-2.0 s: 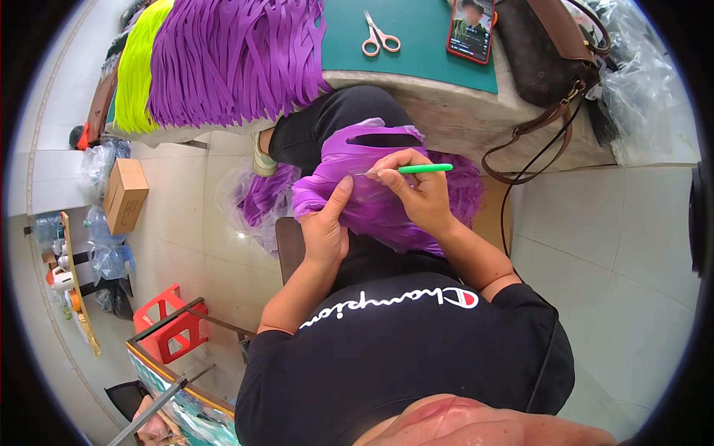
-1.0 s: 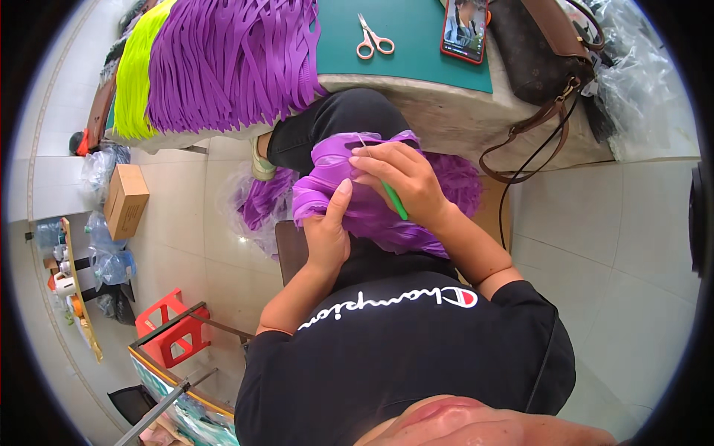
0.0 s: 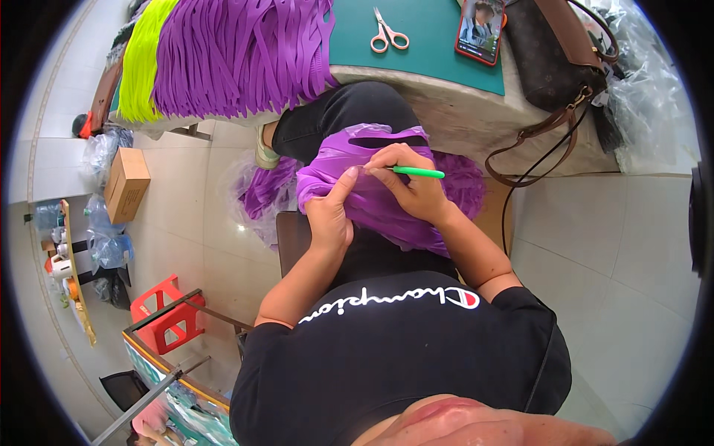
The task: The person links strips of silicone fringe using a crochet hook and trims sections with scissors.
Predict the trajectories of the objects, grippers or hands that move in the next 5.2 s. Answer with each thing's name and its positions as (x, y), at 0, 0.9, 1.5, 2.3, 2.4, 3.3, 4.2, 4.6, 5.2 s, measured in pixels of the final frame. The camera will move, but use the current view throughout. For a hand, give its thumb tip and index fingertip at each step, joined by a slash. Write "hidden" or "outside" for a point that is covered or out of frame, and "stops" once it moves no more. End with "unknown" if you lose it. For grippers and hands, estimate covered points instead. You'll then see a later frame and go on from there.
green-handled crochet hook: (408, 171) (404, 171) (420, 193) (617, 213) (548, 179) (421, 177) (424, 181) (416, 191) (435, 162)
left hand: (352, 170)/(347, 158) (362, 171)/(353, 156) (353, 169)/(352, 153) (324, 162)/(332, 148) (331, 168)/(333, 153) (357, 194)/(352, 175) (353, 177)/(342, 159) unknown
right hand: (375, 172)/(374, 168) (373, 161)/(385, 156) (380, 167)/(407, 169) (614, 174)/(612, 179) (537, 148)/(545, 154) (385, 184)/(377, 182) (389, 179)/(384, 178) (379, 190)/(380, 187) (392, 164)/(394, 165)

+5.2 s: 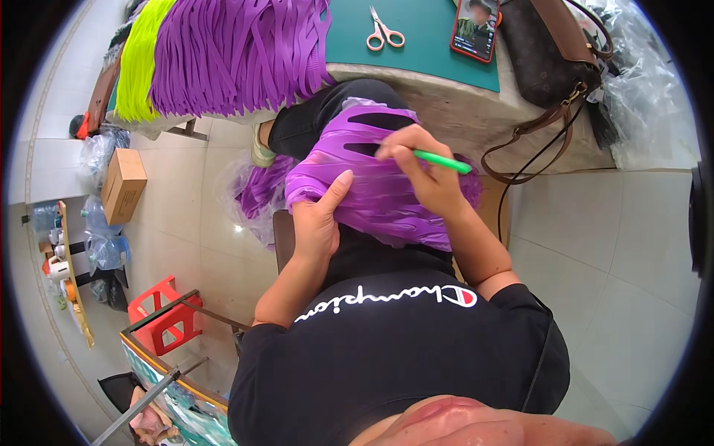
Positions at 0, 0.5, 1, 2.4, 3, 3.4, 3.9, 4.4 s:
green-handled crochet hook: (431, 157) (413, 176) (516, 168) (401, 176) (430, 182) (407, 208) (435, 166) (441, 162)
purple slotted silicone fringe sheet: (368, 178) (366, 177) (375, 174) (353, 179) (361, 179) (357, 181) (363, 183) (365, 180)
left hand: (349, 175)/(339, 153) (357, 174)/(352, 157) (321, 165)/(330, 155) (345, 191)/(344, 176) (344, 180)/(347, 169) (343, 183)/(347, 170) (340, 184)/(336, 172) (353, 181)/(345, 171)
right hand: (389, 160)/(390, 160) (364, 157)/(395, 155) (498, 130)/(504, 137) (366, 167)/(364, 166) (390, 172)/(378, 172) (363, 197)/(366, 192) (382, 165)/(389, 171) (374, 175)/(406, 165)

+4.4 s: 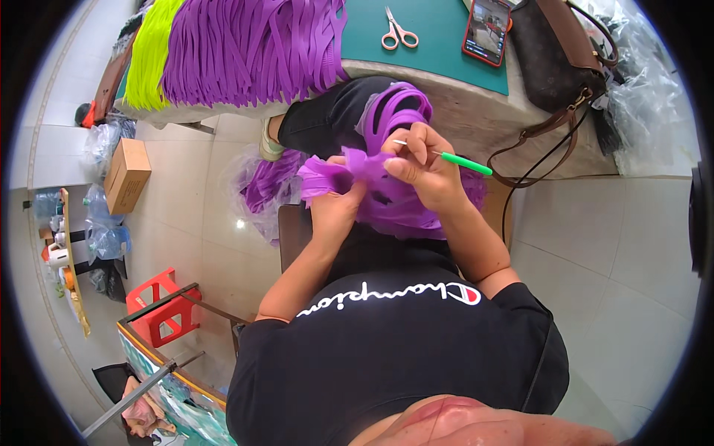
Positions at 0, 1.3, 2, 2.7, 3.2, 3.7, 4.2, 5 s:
green-handled crochet hook: (452, 158) (457, 185) (411, 167) (435, 162) (420, 172) (401, 198) (421, 163) (381, 204)
purple slotted silicone fringe sheet: (376, 174) (373, 171) (361, 172) (371, 171) (364, 171) (361, 171) stops
left hand: (363, 175)/(356, 165) (344, 185)/(342, 167) (350, 188)/(344, 170) (358, 195)/(347, 169) (343, 171)/(337, 164) (340, 176)/(339, 172) (335, 174)/(330, 166) (331, 182)/(334, 169)
right hand: (387, 168)/(418, 160) (422, 166)/(418, 156) (371, 178)/(367, 173) (393, 147)/(390, 141) (380, 166)/(376, 164) (366, 187)/(364, 181) (384, 156)/(379, 156) (364, 185)/(350, 166)

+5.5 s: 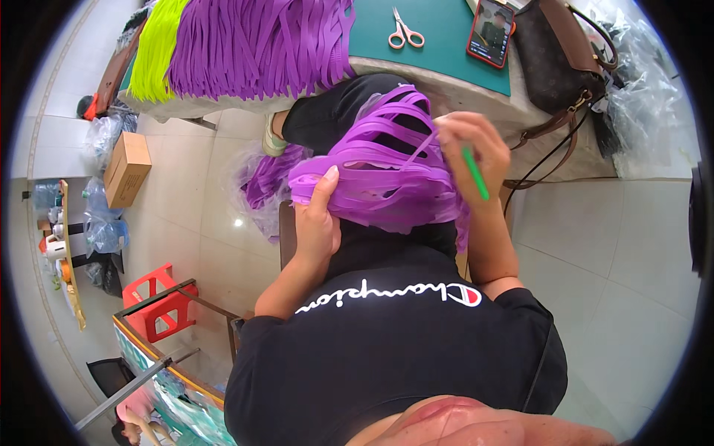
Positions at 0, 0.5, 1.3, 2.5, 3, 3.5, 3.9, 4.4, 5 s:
green-handled crochet hook: (471, 165) (434, 175) (406, 188) (426, 164) (420, 169) (420, 168) (424, 169) (421, 196) (431, 198)
left hand: (332, 170)/(338, 159) (351, 165)/(349, 161) (347, 170)/(346, 166) (358, 170)/(356, 162) (347, 166)/(347, 158) (348, 168)/(349, 160) (353, 165)/(354, 158) (350, 163)/(355, 159) (366, 168)/(360, 164)
right hand: (443, 129)/(446, 123) (394, 167)/(392, 160) (371, 181)/(380, 175) (377, 149)/(403, 149) (373, 154)/(400, 155) (375, 153)/(401, 155) (375, 152)/(402, 153) (385, 167)/(407, 167) (413, 183)/(401, 191)

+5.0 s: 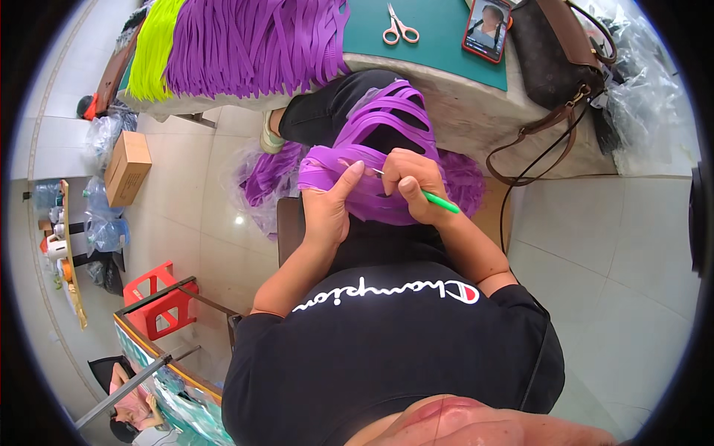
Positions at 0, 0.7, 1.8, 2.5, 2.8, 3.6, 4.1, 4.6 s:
green-handled crochet hook: (425, 195) (424, 179) (415, 171) (420, 199) (510, 192) (491, 177) (528, 175) (461, 185)
purple slotted silicone fringe sheet: (370, 162) (371, 159) (374, 157) (378, 161) (385, 162) (385, 162) (381, 160) (377, 167)
left hand: (360, 165)/(354, 161) (358, 168)/(348, 167) (368, 173)/(364, 163) (370, 172)/(363, 158) (321, 152)/(336, 148) (323, 158)/(337, 143) (307, 168)/(320, 146) (343, 191)/(344, 167)
right hand: (406, 180)/(396, 188) (390, 162)/(393, 178) (373, 162)/(400, 159) (398, 175)/(409, 180) (471, 170)/(494, 181) (460, 152)/(480, 160) (510, 149)/(521, 158) (424, 176)/(422, 169)

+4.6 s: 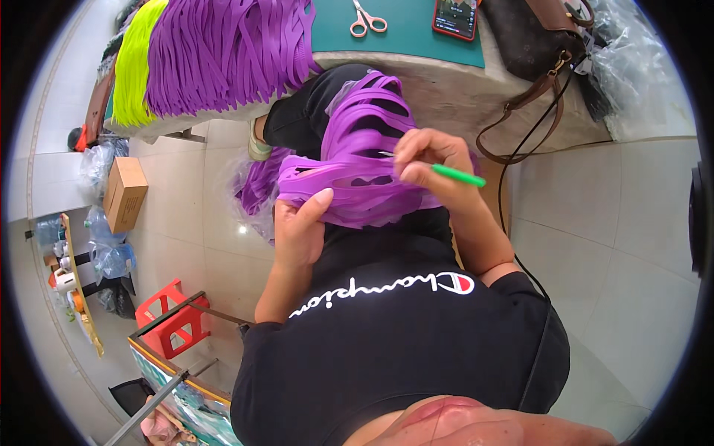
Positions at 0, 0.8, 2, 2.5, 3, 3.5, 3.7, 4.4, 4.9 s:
green-handled crochet hook: (444, 171) (420, 165) (528, 171) (608, 186) (489, 170) (423, 168) (420, 176) (416, 177) (428, 160)
left hand: (324, 191)/(324, 167) (343, 188)/(341, 167) (314, 167)/(336, 155) (269, 165)/(288, 150) (341, 182)/(343, 160) (359, 186)/(355, 158) stops
right hand: (404, 166)/(402, 159) (377, 166)/(373, 163) (524, 127)/(510, 128) (607, 163)/(601, 156) (462, 149)/(440, 141) (391, 170)/(375, 175) (386, 175)/(374, 176) (380, 170)/(376, 173) (396, 161)/(382, 173)

